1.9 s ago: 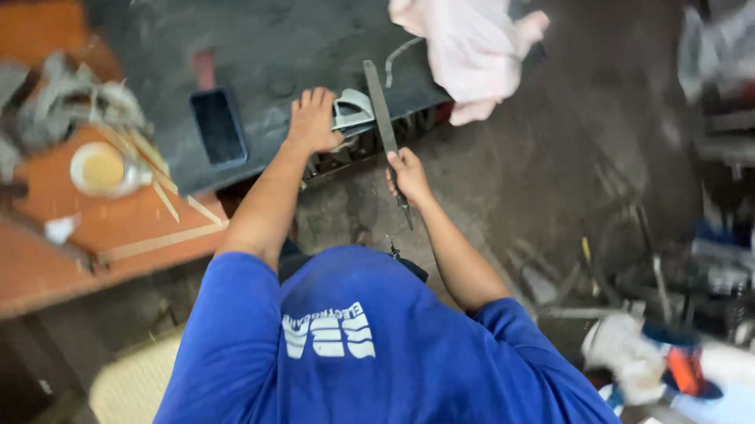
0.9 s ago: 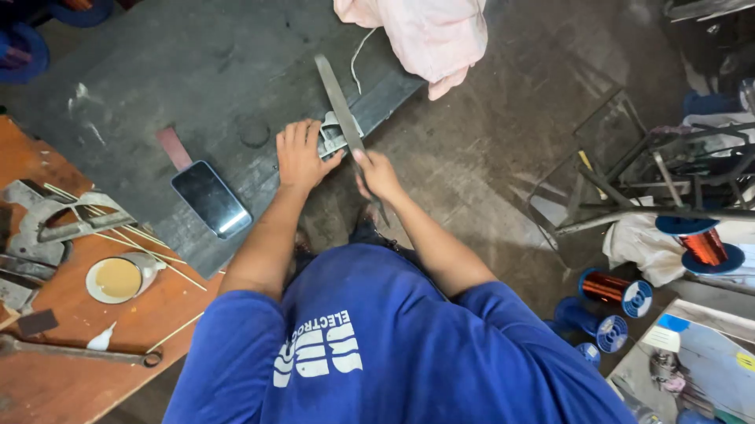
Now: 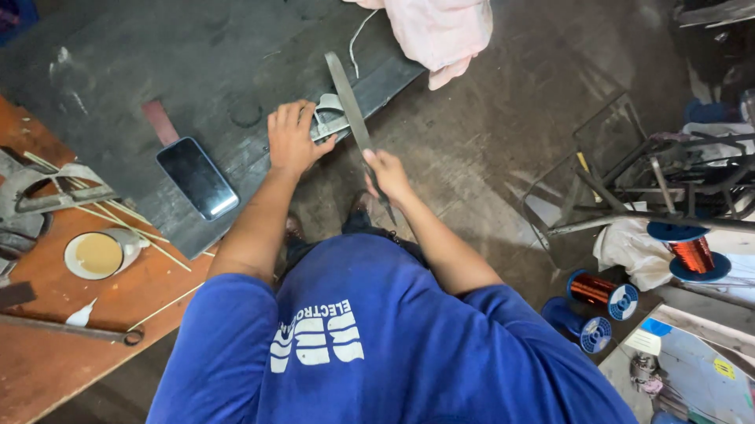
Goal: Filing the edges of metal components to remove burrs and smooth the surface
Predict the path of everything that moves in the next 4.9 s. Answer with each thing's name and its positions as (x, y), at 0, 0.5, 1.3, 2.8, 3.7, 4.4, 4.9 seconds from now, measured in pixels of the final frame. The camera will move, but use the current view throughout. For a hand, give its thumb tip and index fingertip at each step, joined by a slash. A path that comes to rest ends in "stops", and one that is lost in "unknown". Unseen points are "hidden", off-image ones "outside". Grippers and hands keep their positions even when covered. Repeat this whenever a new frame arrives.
flat metal file: (360, 132) (356, 120) (386, 152) (348, 106) (340, 101) (358, 127) (361, 136)
left hand: (339, 135)/(315, 106) (337, 136)/(313, 106) (319, 136)/(313, 83) (331, 138)/(291, 86) stops
right hand: (365, 152)/(367, 168) (361, 141)/(366, 159) (394, 169)/(399, 184) (357, 126)/(365, 142) (343, 111)/(353, 131) (362, 141)/(371, 155) (367, 151)/(377, 163)

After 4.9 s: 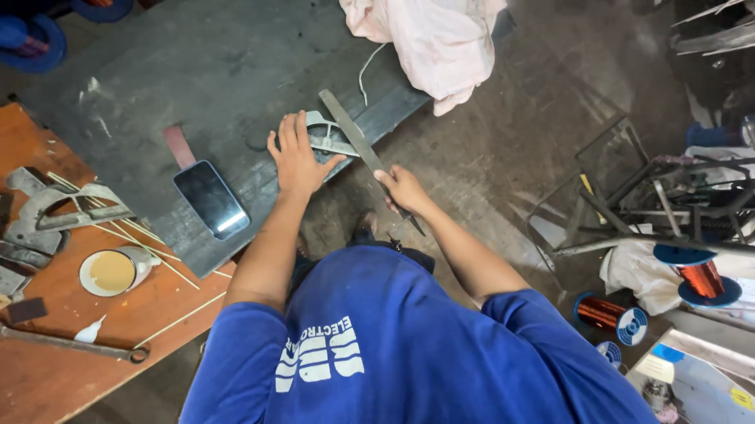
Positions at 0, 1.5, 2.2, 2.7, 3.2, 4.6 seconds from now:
flat metal file: (370, 159) (411, 208) (378, 192) (383, 191) (382, 190) (399, 202)
gray arched metal component: (324, 137) (327, 143) (336, 147) (335, 147) (335, 147) (331, 130)
left hand: (344, 161)/(302, 112) (340, 159)/(299, 135) (329, 154)/(321, 145) (333, 156)/(326, 150) (325, 148)/(319, 140) (315, 130)/(305, 125)
right hand: (376, 174)/(385, 184) (414, 233)/(419, 218) (392, 217)/(382, 195) (395, 214)/(386, 191) (392, 215)/(383, 191) (413, 231)/(405, 209)

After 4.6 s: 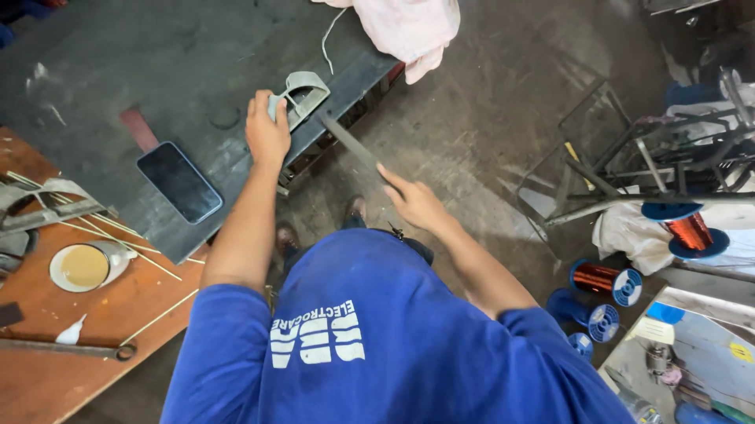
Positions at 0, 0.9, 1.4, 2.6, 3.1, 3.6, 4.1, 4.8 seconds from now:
flat metal file: (372, 165) (387, 188) (388, 191) (386, 195) (389, 199) (387, 200) (385, 197) (379, 192)
gray arched metal component: (298, 100) (287, 130) (290, 126) (296, 122) (295, 127) (291, 131) (281, 135) (281, 135)
left hand: (281, 102)/(271, 96) (292, 158)/(271, 127) (292, 154)/(268, 119) (294, 104)/(292, 106) (294, 111)/(291, 102) (289, 122)/(284, 118) (337, 181)/(331, 169) (320, 198)/(310, 200)
right hand: (389, 193)/(379, 173) (400, 215)/(396, 190) (398, 218)/(395, 192) (398, 219)/(394, 198) (399, 221)/(396, 200) (397, 222)/(394, 197) (395, 218)/(392, 193) (389, 215)/(386, 189)

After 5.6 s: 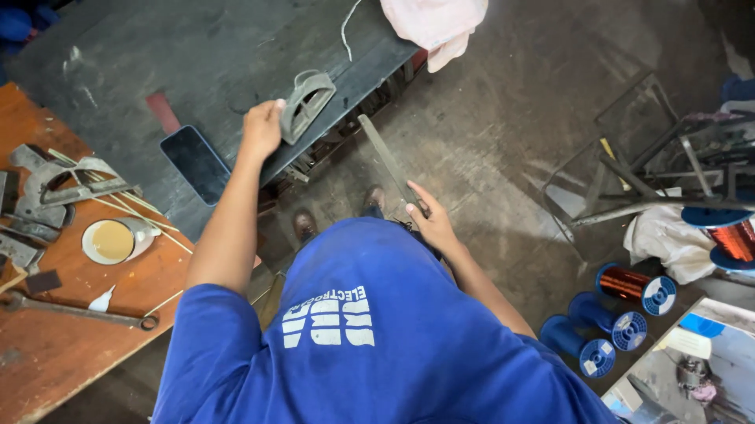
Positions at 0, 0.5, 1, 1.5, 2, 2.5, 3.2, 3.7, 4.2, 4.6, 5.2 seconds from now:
flat metal file: (401, 183) (375, 158) (343, 128) (352, 136) (356, 137) (360, 140) (363, 141) (371, 144) (357, 135) (335, 117) (396, 171)
left hand: (280, 101)/(285, 107) (279, 107)/(272, 97) (317, 130)/(300, 114) (308, 119)/(293, 105) (294, 102)/(277, 89) (289, 100)/(277, 89) (291, 103)/(278, 90) (296, 105)/(282, 91) (301, 108)/(288, 94) (300, 108)/(287, 93) (283, 91)/(282, 87)
right hand: (410, 207)/(410, 183) (386, 176)/(377, 154) (352, 149)/(342, 132) (367, 164)/(360, 145) (367, 161)/(361, 143) (368, 162)/(360, 142) (378, 168)/(370, 147) (384, 165)/(377, 145) (369, 161)/(363, 142) (351, 144)/(345, 124) (407, 195)/(403, 173)

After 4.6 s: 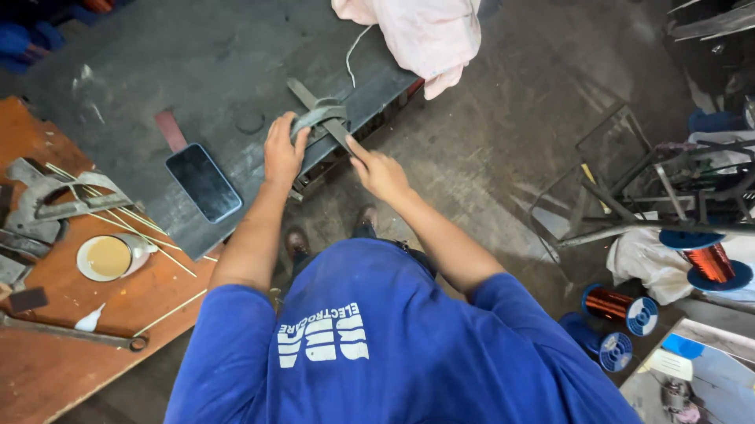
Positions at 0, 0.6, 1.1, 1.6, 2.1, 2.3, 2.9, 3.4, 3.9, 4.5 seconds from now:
flat metal file: (341, 135) (398, 189) (365, 175) (352, 154) (339, 140) (334, 141) (310, 132) (379, 189) (364, 179) (316, 124)
gray arched metal component: (316, 120) (313, 113) (311, 101) (323, 100) (318, 100) (318, 98) (319, 94) (317, 98) stops
left hand: (306, 126)/(294, 112) (290, 109)/(289, 106) (301, 115)/(294, 109) (327, 88)/(339, 70) (320, 89)/(334, 73) (321, 89)/(334, 73) (317, 87)/(333, 70) (318, 86)/(331, 70) (302, 74)/(313, 64) (314, 79)/(325, 70)
right hand: (356, 161)/(350, 143) (408, 212)/(405, 190) (379, 197)/(371, 179) (362, 175)/(355, 152) (346, 160)/(338, 140) (341, 160)/(334, 145) (326, 156)/(317, 131) (388, 210)/(382, 188) (377, 190)/(366, 160) (321, 138)/(311, 113)

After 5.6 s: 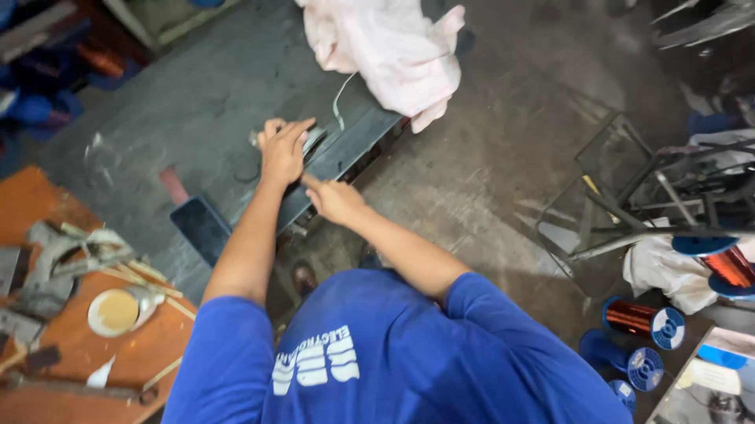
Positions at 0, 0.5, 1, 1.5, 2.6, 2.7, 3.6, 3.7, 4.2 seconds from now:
flat metal file: (302, 178) (308, 178) (329, 193) (328, 178) (358, 130) (374, 140) (391, 116) (373, 114) (359, 120)
gray arched metal component: (306, 147) (310, 149) (308, 147) (322, 153) (337, 107) (335, 105) (332, 98) stops
left hand: (304, 135)/(314, 121) (308, 136)/(316, 123) (300, 131)/(309, 122) (339, 147)/(326, 133) (322, 122)/(307, 107) (316, 117)/(305, 106) (342, 120)/(305, 96) (339, 122)/(303, 98) (335, 123)/(300, 99)
right hand: (309, 193)/(299, 178) (314, 195)/(302, 177) (336, 210)/(326, 190) (337, 198)/(326, 180) (371, 151)/(358, 133) (392, 156)/(377, 139) (409, 129)/(394, 116) (392, 130)/(377, 115) (375, 137)/(359, 119)

